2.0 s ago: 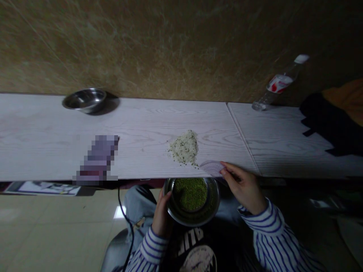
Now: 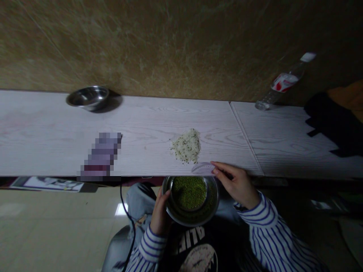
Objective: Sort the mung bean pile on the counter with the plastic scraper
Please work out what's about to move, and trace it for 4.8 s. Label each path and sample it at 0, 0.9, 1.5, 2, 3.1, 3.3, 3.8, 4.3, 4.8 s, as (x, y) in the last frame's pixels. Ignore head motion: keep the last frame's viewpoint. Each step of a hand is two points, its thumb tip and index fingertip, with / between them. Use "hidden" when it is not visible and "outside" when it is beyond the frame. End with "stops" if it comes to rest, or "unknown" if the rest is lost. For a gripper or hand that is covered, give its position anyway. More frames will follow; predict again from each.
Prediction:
clear purple plastic scraper: (204, 169) (209, 164) (210, 164) (206, 166) (209, 162) (206, 164) (203, 165) (202, 167) (203, 163)
right hand: (214, 170)/(208, 163) (217, 164)/(213, 157) (219, 165)/(215, 159) (215, 167)/(210, 161) (216, 163)/(213, 157) (214, 164)/(209, 157) stops

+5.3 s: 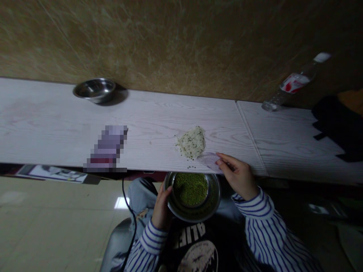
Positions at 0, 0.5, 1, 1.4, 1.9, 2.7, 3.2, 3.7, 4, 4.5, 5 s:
clear purple plastic scraper: (210, 160) (206, 162) (206, 161) (205, 160) (206, 160) (206, 159) (205, 161) (199, 158) (196, 158) (195, 160) (190, 166)
steel bowl of mung beans: (192, 193) (191, 193) (191, 192) (191, 193) (191, 193) (190, 193) (191, 193) (189, 193) (188, 193) (184, 193) (184, 193)
left hand: (171, 185)/(173, 175) (170, 185)/(172, 174) (170, 185)/(172, 174) (169, 185)/(171, 175) (169, 185)/(171, 174) (168, 186)/(171, 175) (169, 186)/(171, 175) (167, 186)/(169, 174) (166, 186)/(168, 175) (162, 186)/(165, 175) (161, 186)/(164, 175)
right hand: (218, 161)/(214, 155) (215, 162)/(210, 156) (214, 161)/(210, 155) (214, 160)/(209, 155) (213, 160)/(208, 154) (213, 159)/(209, 153) (215, 161)/(210, 155) (209, 158)/(204, 152) (206, 157)/(200, 152) (204, 157)/(198, 153) (200, 164)/(195, 157)

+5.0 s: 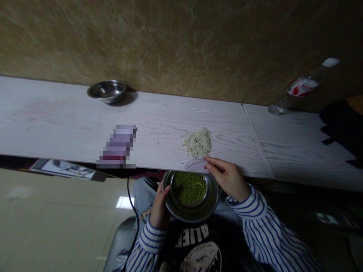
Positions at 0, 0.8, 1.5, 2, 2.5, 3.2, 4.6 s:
clear purple plastic scraper: (197, 166) (196, 162) (216, 162) (214, 154) (208, 140) (214, 132) (199, 135)
steel bowl of mung beans: (190, 193) (181, 196) (189, 195) (193, 194) stops
left hand: (168, 185)/(170, 175) (158, 191)/(161, 180) (167, 186)/(170, 177) (171, 183)/(173, 175) stops
right hand: (207, 164)/(201, 157) (206, 161)/(201, 155) (225, 160)/(222, 155) (220, 150)/(214, 148) (213, 136)/(207, 134) (218, 131)/(216, 127) (204, 132)/(198, 129)

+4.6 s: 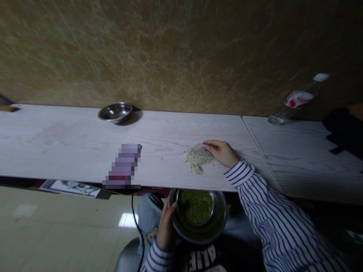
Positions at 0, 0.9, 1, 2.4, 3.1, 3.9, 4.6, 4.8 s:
clear purple plastic scraper: (201, 150) (199, 160) (200, 161) (210, 164) (218, 174) (214, 175) (208, 174) (211, 169)
right hand: (206, 147)/(200, 144) (207, 157)/(201, 155) (208, 159)/(201, 156) (218, 161)/(212, 157) (226, 171)/(220, 167) (222, 172)/(215, 169) (218, 170)/(211, 167) (220, 167)/(214, 163)

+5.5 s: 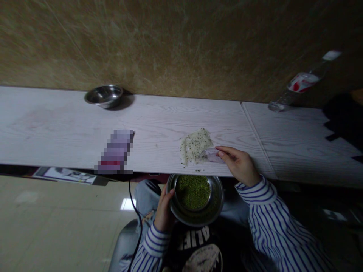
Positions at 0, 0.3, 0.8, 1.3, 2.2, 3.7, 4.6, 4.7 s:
clear purple plastic scraper: (211, 155) (208, 159) (208, 162) (205, 159) (203, 168) (197, 164) (199, 161) (199, 159)
right hand: (218, 152)/(212, 149) (216, 156)/(211, 152) (217, 159)/(211, 155) (214, 157)/(207, 154) (213, 164)/(206, 160) (208, 163)/(203, 158) (209, 160)/(205, 154) (209, 159)/(205, 154)

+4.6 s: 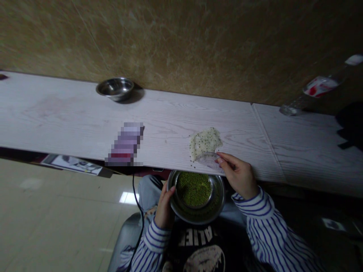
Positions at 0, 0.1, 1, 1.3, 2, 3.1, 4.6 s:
clear purple plastic scraper: (208, 159) (209, 158) (206, 163) (209, 160) (205, 161) (210, 157) (190, 162)
steel bowl of mung beans: (196, 193) (195, 194) (196, 194) (192, 193) (189, 194) (190, 193) (183, 192)
left hand: (173, 185)/(175, 175) (173, 185)/(175, 175) (174, 185)/(176, 175) (171, 186)/(172, 176) (166, 187)/(168, 175) (167, 186)/(169, 175) (161, 185)/(163, 174)
right hand: (219, 159)/(214, 154) (219, 159)/(214, 153) (218, 163)/(213, 157) (220, 160)/(215, 155) (217, 161)/(212, 156) (219, 158)/(215, 153) (200, 160)/(193, 156)

